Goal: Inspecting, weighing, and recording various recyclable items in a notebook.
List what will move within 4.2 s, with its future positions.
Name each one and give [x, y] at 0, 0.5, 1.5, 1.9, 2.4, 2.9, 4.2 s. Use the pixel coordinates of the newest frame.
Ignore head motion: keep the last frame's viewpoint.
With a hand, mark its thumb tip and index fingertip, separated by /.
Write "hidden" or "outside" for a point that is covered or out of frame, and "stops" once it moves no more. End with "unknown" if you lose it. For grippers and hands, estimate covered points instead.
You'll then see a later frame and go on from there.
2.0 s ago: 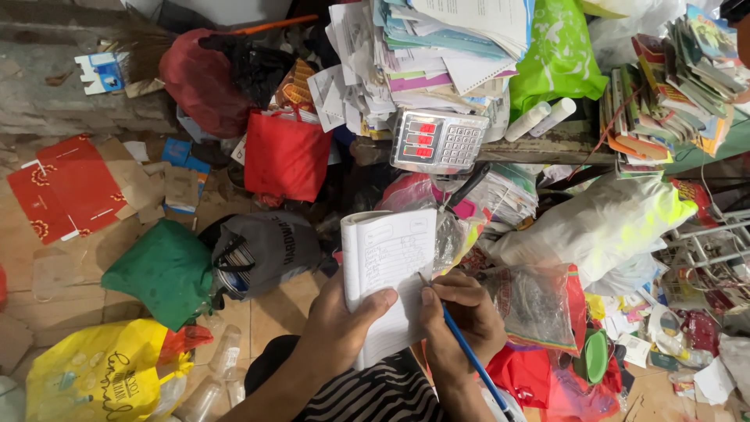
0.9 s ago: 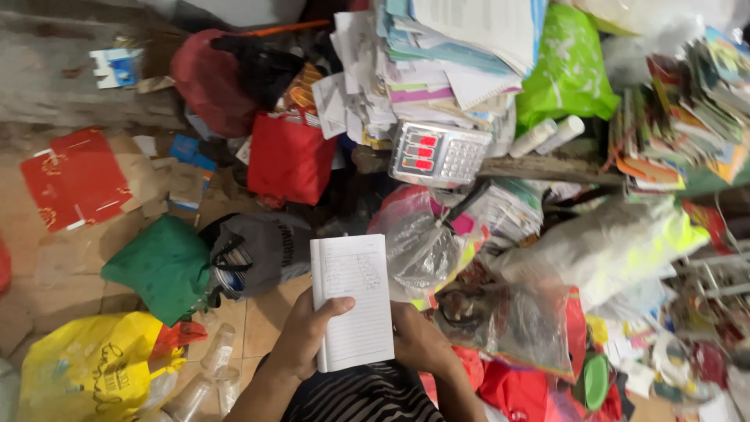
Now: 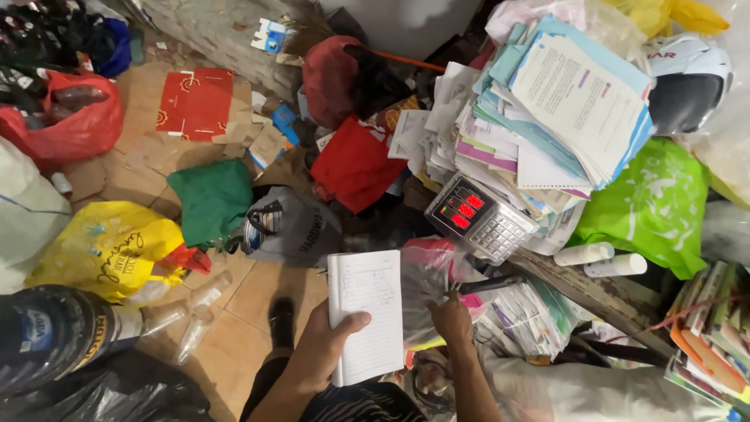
white lined notebook: [366, 315] [364, 327] outside outside outside outside outside
clear plastic bag with a frying pan and plastics: [431, 293] [431, 336] outside outside outside outside outside
left hand: [365, 317]/[368, 300] [361, 329]/[371, 314] outside outside outside outside outside
right hand: [427, 302]/[450, 292] [419, 341]/[430, 337] outside outside outside outside outside

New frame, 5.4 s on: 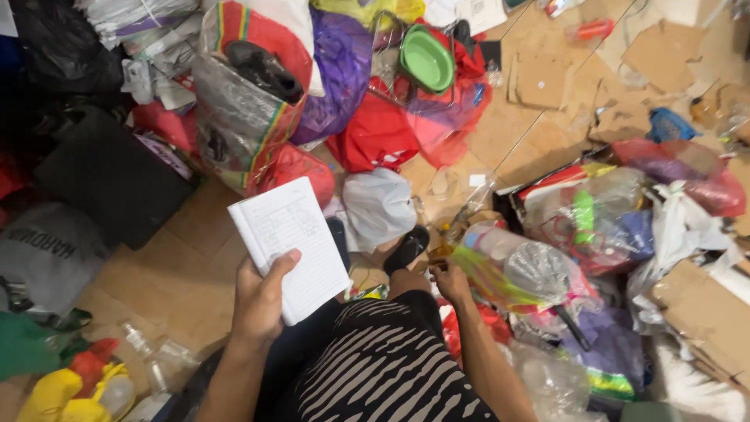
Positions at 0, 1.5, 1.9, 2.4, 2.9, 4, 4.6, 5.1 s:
white lined notebook: [289, 249] [300, 324] [268, 356] outside outside outside outside outside
small white plastic bag: [377, 207] [360, 195] [345, 280] [187, 241] [37, 232] stops
left hand: [293, 253]/[297, 237] [298, 327]/[294, 317] [259, 365]/[268, 342] outside/[130, 415] outside outside outside outside
right hand: [432, 264]/[433, 261] [362, 225]/[368, 230] [344, 283]/[359, 272] [228, 214]/[241, 217] [156, 233]/[157, 233] outside outside outside

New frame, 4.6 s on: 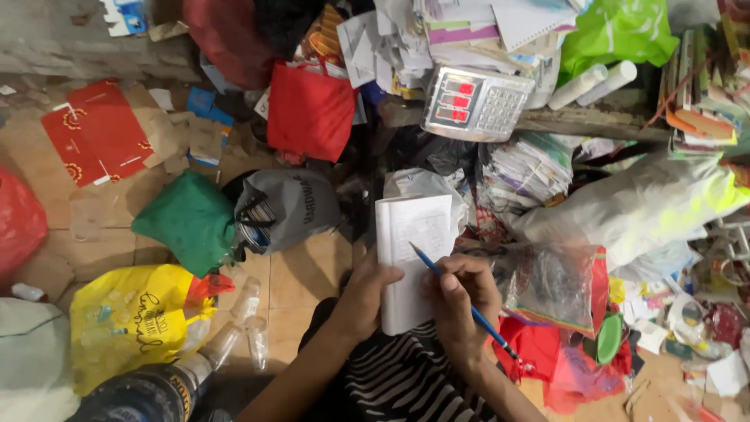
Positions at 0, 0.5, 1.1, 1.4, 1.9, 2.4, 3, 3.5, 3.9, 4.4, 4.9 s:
white lined notebook: [414, 263] [408, 272] [459, 256] [517, 260] [556, 253] [565, 252] [558, 255] [566, 258] [575, 257] [573, 249] [572, 243]
blue pencil: [466, 305] [466, 343] [528, 343] [585, 345] [627, 332] [631, 327] [626, 327] [639, 335] [641, 330] [642, 320] [638, 315]
left hand: [397, 272]/[404, 240] [383, 284]/[392, 250] [434, 275]/[448, 232] [496, 276]/[510, 234] [537, 265]/[546, 227] [546, 268]/[555, 230] [540, 269]/[549, 235] [548, 273]/[557, 235] [558, 273]/[566, 233] [558, 264]/[560, 226] [556, 258]/[560, 224]
right hand: [449, 279]/[448, 268] [419, 304]/[430, 297] [465, 294]/[483, 284] [526, 298]/[545, 289] [577, 285]/[592, 280] [578, 282]/[597, 281] [573, 282]/[590, 283] [584, 292]/[599, 285] [587, 287]/[602, 283] [587, 276]/[602, 273] [586, 268]/[603, 267]

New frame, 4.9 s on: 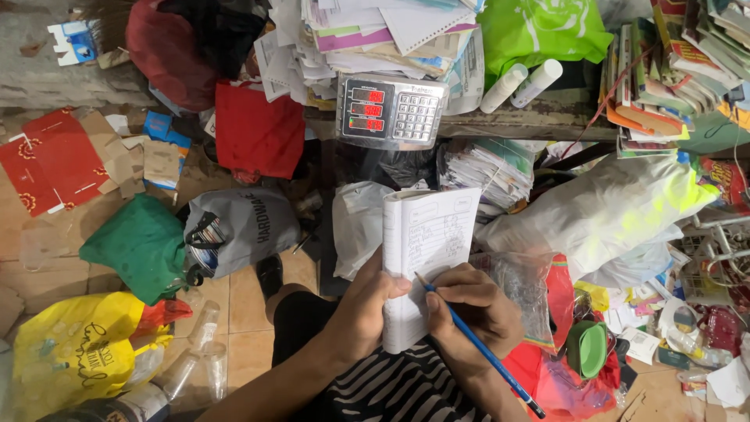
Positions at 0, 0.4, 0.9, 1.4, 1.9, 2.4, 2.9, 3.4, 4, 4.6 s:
white lined notebook: [427, 266] [424, 268] [424, 271] [420, 271] [379, 264] [349, 253] [302, 239] [266, 230] [251, 234] [249, 239]
blue pencil: [479, 346] [480, 345] [480, 351] [495, 351] [485, 339] [434, 332] [385, 321] [352, 311] [336, 316] [337, 324]
left hand: [399, 283]/[423, 245] [397, 285]/[421, 245] [396, 287]/[422, 248] [393, 286]/[419, 244] [379, 273]/[379, 245] [348, 267]/[352, 234] [300, 254]/[311, 215] [260, 242]/[280, 202] [245, 244]/[267, 209] [240, 249]/[265, 216]
right hand: [431, 293]/[446, 292] [431, 295]/[446, 293] [432, 297]/[448, 299] [454, 300]/[460, 299] [444, 283]/[453, 273] [386, 276]/[401, 270] [341, 264]/[353, 261] [316, 254]/[328, 251] [301, 257]/[311, 256] [305, 261]/[315, 263]

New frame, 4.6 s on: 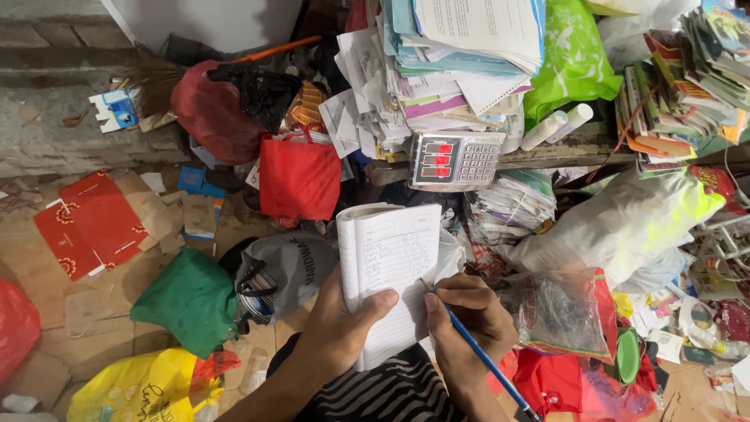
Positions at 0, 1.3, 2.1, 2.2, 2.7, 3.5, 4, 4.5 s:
white lined notebook: [389, 284] [389, 289] [380, 308] [384, 309] [358, 369] [366, 400] [401, 367] [470, 418]
small white plastic bag: [450, 253] [450, 253] [450, 253] [450, 253] [450, 253] [399, 250] [451, 283] outside
left hand: [391, 294]/[393, 262] [391, 300]/[393, 264] [380, 308]/[382, 294] [385, 311]/[385, 299] [363, 379]/[349, 355] [373, 410]/[356, 388] [410, 375]/[400, 351] outside/[470, 407]
right hand: [432, 298]/[444, 298] [439, 298]/[449, 305] [400, 333]/[387, 318] [407, 305]/[398, 306] [415, 281]/[444, 248] [408, 285]/[411, 283] [431, 320]/[431, 324] outside

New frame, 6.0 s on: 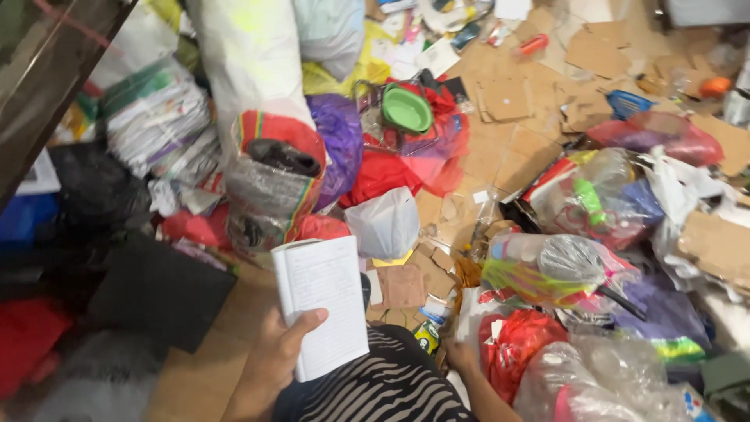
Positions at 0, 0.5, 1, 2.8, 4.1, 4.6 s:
white lined notebook: [320, 306] [375, 288] [486, 214] outside hidden hidden
left hand: [319, 316]/[326, 302] [375, 290]/[385, 269] [487, 216]/[487, 198] outside unknown

